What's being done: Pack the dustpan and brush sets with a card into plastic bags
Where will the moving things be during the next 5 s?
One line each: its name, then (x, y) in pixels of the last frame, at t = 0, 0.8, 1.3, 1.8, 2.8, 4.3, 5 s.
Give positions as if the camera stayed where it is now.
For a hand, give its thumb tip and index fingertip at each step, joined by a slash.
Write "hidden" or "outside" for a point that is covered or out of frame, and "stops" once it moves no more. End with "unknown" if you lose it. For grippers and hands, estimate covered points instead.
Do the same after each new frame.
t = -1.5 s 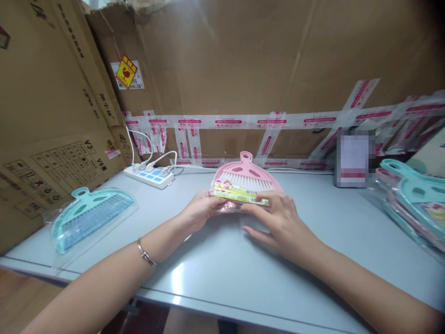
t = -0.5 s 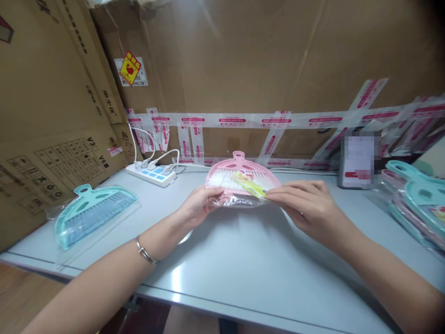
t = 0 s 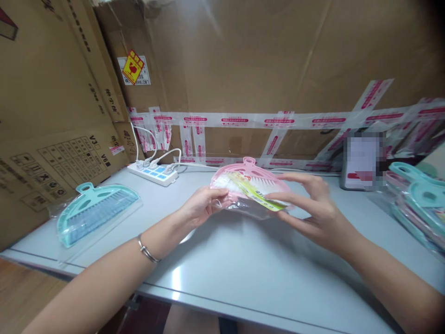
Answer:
pink dustpan: (249, 184) (253, 186) (252, 183) (259, 169) (249, 173) (235, 180) (245, 194)
pink brush with white bristles: (249, 177) (253, 179) (252, 176) (258, 159) (251, 169) (238, 172) (245, 186)
green and yellow printed card: (254, 192) (251, 187) (253, 184) (260, 172) (249, 189) (245, 194) (260, 206)
clear plastic bag: (247, 197) (250, 198) (251, 193) (257, 178) (250, 183) (241, 194) (243, 199)
left hand: (230, 192)/(233, 191) (233, 194)/(234, 195) (231, 191)/(233, 192) (235, 187)/(239, 185) (222, 207)/(226, 186) (222, 183)/(211, 169) (219, 178)/(219, 182)
right hand: (278, 204)/(266, 200) (276, 197)/(275, 186) (276, 207)/(279, 208) (297, 191)/(307, 198) (277, 193)/(292, 172) (260, 199)/(258, 201) (265, 194)/(260, 194)

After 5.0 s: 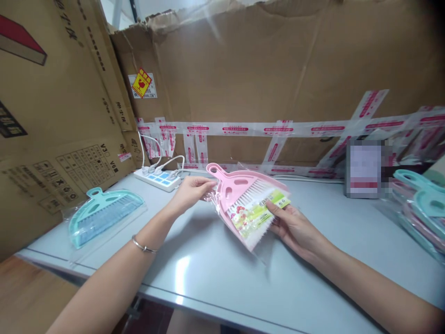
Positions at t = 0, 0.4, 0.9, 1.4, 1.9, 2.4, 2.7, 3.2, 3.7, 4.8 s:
pink dustpan: (245, 200) (245, 212) (250, 198) (228, 195) (236, 222) (206, 203) (203, 198) (204, 203) stops
pink brush with white bristles: (242, 193) (243, 203) (250, 194) (232, 192) hidden (265, 186) (252, 203) (261, 206) stops
green and yellow printed card: (259, 212) (265, 216) (266, 209) (308, 208) (318, 221) stops
clear plastic bag: (240, 206) (146, 155) (119, 202) (119, 202) (119, 202) (119, 202) (119, 202) (119, 202) (119, 202) hidden
teal dustpan: (428, 200) (428, 200) (428, 200) (428, 200) (428, 200) (428, 200) (428, 200) (392, 189) (365, 180) (260, 208)
teal brush with blue bristles: (430, 199) (430, 199) (430, 199) (430, 199) (430, 199) (430, 199) (430, 199) (393, 184) (363, 172) (257, 203)
green and yellow printed card: outside outside outside outside outside outside outside (414, 207) (381, 188) (269, 213)
clear plastic bag: hidden hidden hidden hidden hidden hidden hidden hidden (376, 199) (150, 140)
left hand: (220, 185)/(220, 188) (127, 155)/(128, 156) (197, 167)/(195, 155) (206, 168)/(206, 158) (234, 193)/(230, 171) (199, 202)/(189, 200) (210, 233)/(199, 224) (209, 217)/(206, 210) (250, 192)/(244, 189) (120, 136)/(131, 153)
right hand: (264, 201)/(260, 201) (264, 204)/(262, 200) (270, 198)/(264, 192) (294, 192)/(310, 181) (237, 204)/(242, 202) (268, 193)/(263, 197) (262, 202)/(253, 201) unknown

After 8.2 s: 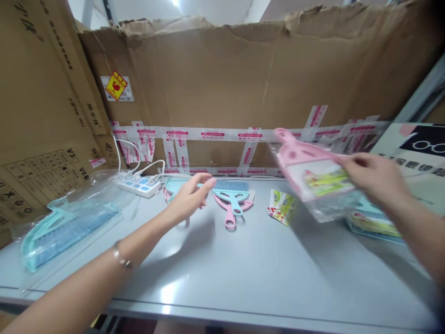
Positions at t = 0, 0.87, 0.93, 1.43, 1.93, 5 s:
pink dustpan: (313, 170) (215, 178) (210, 175) (221, 178) (231, 192) (162, 182)
pink brush with white bristles: (311, 164) (216, 174) (211, 172) (223, 174) (234, 187) (235, 193)
green and yellow printed card: (327, 181) (288, 196) stops
clear plastic bag: (318, 183) (219, 177) (214, 176) (222, 170) (90, 172) (104, 184)
left hand: (214, 177)/(213, 180) (187, 170)/(191, 169) (185, 170)/(189, 170) (189, 168)/(194, 167) (64, 158)/(53, 162) (167, 181)/(168, 161)
right hand: (313, 160)/(318, 166) (244, 193)/(251, 187) (252, 189)/(259, 183) (233, 186)/(242, 183) (246, 187)/(248, 178) unknown

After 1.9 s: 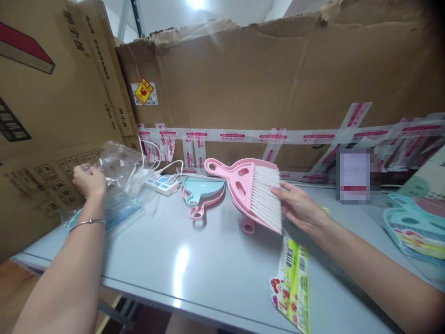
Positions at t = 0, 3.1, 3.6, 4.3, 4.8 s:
pink dustpan: (252, 195) (186, 182) stops
clear plastic bag: (120, 169) (133, 180) stops
teal dustpan: (417, 232) hidden (241, 187) (240, 185) (227, 176)
teal brush with blue bristles: (419, 228) hidden (237, 179) (240, 182) (229, 173)
green and yellow printed card: (421, 246) hidden (243, 193) (261, 209) (308, 215)
clear plastic bag: (419, 238) hidden (247, 199) (241, 194) (233, 185)
left hand: (100, 156)/(92, 159) (189, 181)/(190, 161) (218, 164)/(220, 179) (218, 159)/(224, 169) (195, 156)/(202, 158)

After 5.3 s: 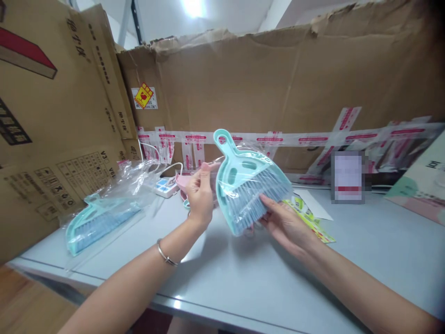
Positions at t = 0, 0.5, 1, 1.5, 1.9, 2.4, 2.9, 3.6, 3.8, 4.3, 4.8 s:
teal dustpan: (249, 187) (251, 194) (237, 211) (249, 204) (246, 205) (232, 178) (200, 185) (208, 166) (243, 198) (242, 195) (238, 217)
teal brush with blue bristles: (249, 185) (252, 191) (240, 209) (250, 202) (250, 201) (254, 179) (238, 190) (250, 194) (250, 193) (252, 189) (253, 187)
clear plastic bag: (246, 184) (240, 182) (220, 199) (170, 184) (136, 174) stops
left hand: (207, 162)/(218, 164) (216, 158)/(221, 163) (215, 164)/(210, 173) unknown
right hand: (261, 194)/(261, 197) (263, 202)/(264, 199) (257, 208)/(258, 203) (265, 201)/(269, 200) (259, 198)/(258, 195) (258, 179)/(253, 175) (253, 199)/(235, 197) (271, 174)/(266, 156) (260, 183)/(259, 158) (261, 187)/(259, 185) (262, 202)/(253, 191)

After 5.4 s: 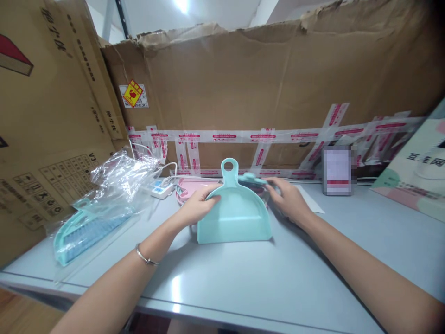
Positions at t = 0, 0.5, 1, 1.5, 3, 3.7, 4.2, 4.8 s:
green and yellow printed card: (310, 200) (310, 200) (310, 200) (310, 200) (310, 200) (297, 191) (272, 174) (234, 207)
teal dustpan: (234, 213) (232, 213) (227, 218) (233, 222) (242, 207) (238, 203) stops
teal brush with blue bristles: (256, 181) (291, 169) (235, 216) (235, 217) (242, 202) (237, 200) stops
left hand: (222, 196)/(231, 186) (219, 196)/(227, 186) (225, 192)/(229, 191) (231, 198)/(234, 196) (226, 190)/(226, 187) (224, 189)/(223, 187) (221, 188)/(220, 185) (222, 188)/(223, 182)
right hand: (267, 186)/(261, 183) (304, 159)/(302, 164) (249, 197)/(239, 188) (250, 197)/(242, 189) (260, 182)/(256, 189) (305, 196)/(309, 197) (282, 180)/(282, 179) (242, 205)/(249, 214)

